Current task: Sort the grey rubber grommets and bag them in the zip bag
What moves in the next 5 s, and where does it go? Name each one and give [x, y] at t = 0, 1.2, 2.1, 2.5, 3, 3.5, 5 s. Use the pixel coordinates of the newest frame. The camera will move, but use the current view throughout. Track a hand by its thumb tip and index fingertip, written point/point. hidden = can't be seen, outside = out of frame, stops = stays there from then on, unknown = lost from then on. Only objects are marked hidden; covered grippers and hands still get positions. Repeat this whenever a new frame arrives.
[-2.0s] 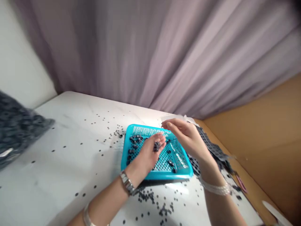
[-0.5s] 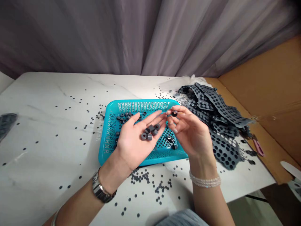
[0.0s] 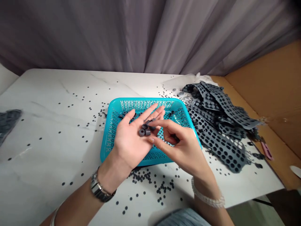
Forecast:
grey rubber grommet: hidden hidden [156, 125] [158, 124] [193, 112] hidden hidden
left hand: [137, 109]/[156, 105] [138, 107]/[156, 102] [154, 115]/[157, 98] [153, 116]/[156, 99] [155, 114]/[156, 101] [159, 116]/[159, 104] [142, 114]/[156, 109]
right hand: [151, 137]/[150, 127] [154, 130]/[156, 126] [160, 129]/[158, 125] [161, 128]/[159, 127] [195, 115]/[194, 112] [165, 126]/[161, 125] [149, 134]/[149, 131]

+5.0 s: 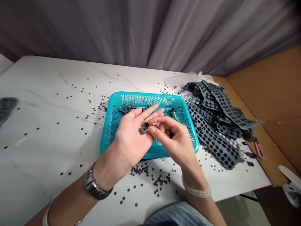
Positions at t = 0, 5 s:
right hand: [150, 128]/[149, 126] [128, 131]/[125, 104]

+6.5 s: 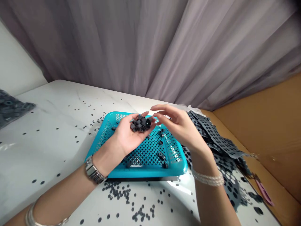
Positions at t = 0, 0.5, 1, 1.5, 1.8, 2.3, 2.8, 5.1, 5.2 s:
handful of grey rubber grommets: [140, 124] [140, 123] [136, 122] [137, 122] [135, 121] [134, 120] [139, 126] [135, 123] [135, 123]
small bunch of grey rubber grommets: hidden hidden [151, 117] [154, 113] [161, 111] [161, 122] hidden [159, 123] [157, 125]
left hand: [140, 116]/[144, 111] [139, 113]/[144, 110] [136, 112]/[138, 108] [137, 113]/[140, 107] [134, 112]/[139, 108] [133, 112]/[139, 107] [141, 116]/[143, 108] [135, 114]/[136, 106] [135, 114]/[136, 105]
right hand: [158, 116]/[150, 112] [155, 120]/[145, 117] [155, 121]/[150, 117] [157, 113]/[154, 116] [164, 112]/[158, 111] [148, 118]/[146, 118] [151, 116]/[148, 117] [158, 111]/[156, 117] [151, 114]/[149, 118]

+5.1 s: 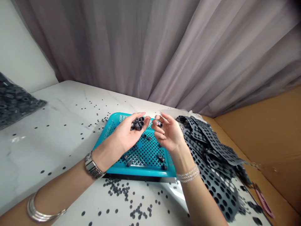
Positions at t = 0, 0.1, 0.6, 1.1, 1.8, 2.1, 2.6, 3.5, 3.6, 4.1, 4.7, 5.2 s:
handful of grey rubber grommets: [137, 124] [137, 124] [137, 124] [138, 124] [138, 124] [138, 125] [136, 124] [137, 124] [136, 124] [137, 125] [142, 129] [141, 128]
small bunch of grey rubber grommets: [160, 125] [159, 126] [160, 126] [162, 124] [161, 122] [160, 122] [162, 125] [165, 126] [163, 126] [165, 128] [158, 128] [157, 126]
left hand: [138, 116]/[139, 108] [138, 115]/[140, 107] [140, 115]/[142, 108] [141, 115]/[144, 110] [143, 115]/[146, 110] [142, 115]/[146, 111] [139, 116]/[142, 110] [141, 117]/[143, 111] [141, 117]/[143, 111] [141, 117]/[143, 111] [151, 116]/[149, 119] [148, 114]/[149, 116]
right hand: [160, 114]/[158, 119] [153, 116]/[152, 119] [154, 116]/[155, 120] [163, 114]/[159, 117] [159, 117]/[160, 119] [159, 118]/[158, 117] [159, 120]/[154, 112] [166, 123]/[164, 123] [164, 125]/[163, 122] [163, 123]/[165, 125] [152, 117]/[155, 124] [160, 118]/[155, 119]

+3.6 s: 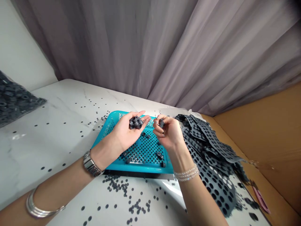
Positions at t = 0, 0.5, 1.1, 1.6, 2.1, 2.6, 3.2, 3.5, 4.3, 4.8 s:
handful of grey rubber grommets: [135, 122] [136, 123] [141, 127] [139, 125] [141, 128] [140, 125] [140, 123] [140, 124] stops
small bunch of grey rubber grommets: [162, 124] [164, 126] [156, 125] [156, 124] [154, 125] [164, 121] [167, 124] [164, 121] [167, 123] [169, 124]
left hand: [140, 115]/[142, 109] [140, 115]/[142, 109] [150, 114]/[148, 117] [147, 112]/[148, 114] [149, 113]/[149, 117] [146, 116]/[153, 115] [145, 115]/[151, 113] [145, 116]/[145, 114] [145, 113]/[144, 114] [148, 116]/[150, 115]
right hand: [163, 123]/[162, 120] [162, 121]/[163, 123] [150, 115]/[154, 122] [158, 116]/[153, 117] [150, 113]/[151, 122] [170, 118]/[171, 121] [166, 109]/[164, 114] [151, 118]/[148, 114] [154, 116]/[150, 117] [169, 110]/[164, 115]

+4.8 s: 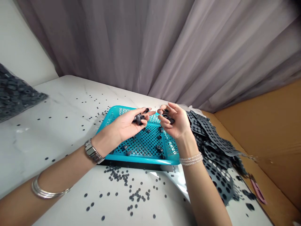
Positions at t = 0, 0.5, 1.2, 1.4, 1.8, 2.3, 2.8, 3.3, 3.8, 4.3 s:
small bunch of grey rubber grommets: [168, 117] [160, 114] [166, 117] [164, 118] [158, 117] [160, 115] [163, 114] [164, 113] [171, 117] [169, 117]
left hand: [147, 110]/[150, 109] [146, 108]/[147, 108] [140, 108]/[145, 107] unknown
right hand: [168, 103]/[164, 109] [148, 113]/[146, 107] [167, 104]/[163, 107] [161, 106]/[157, 107] [145, 115]/[142, 114] [151, 114]/[148, 109] [151, 113]/[149, 108] [152, 111]/[151, 107] [164, 104]/[160, 104] [163, 104]/[161, 107]

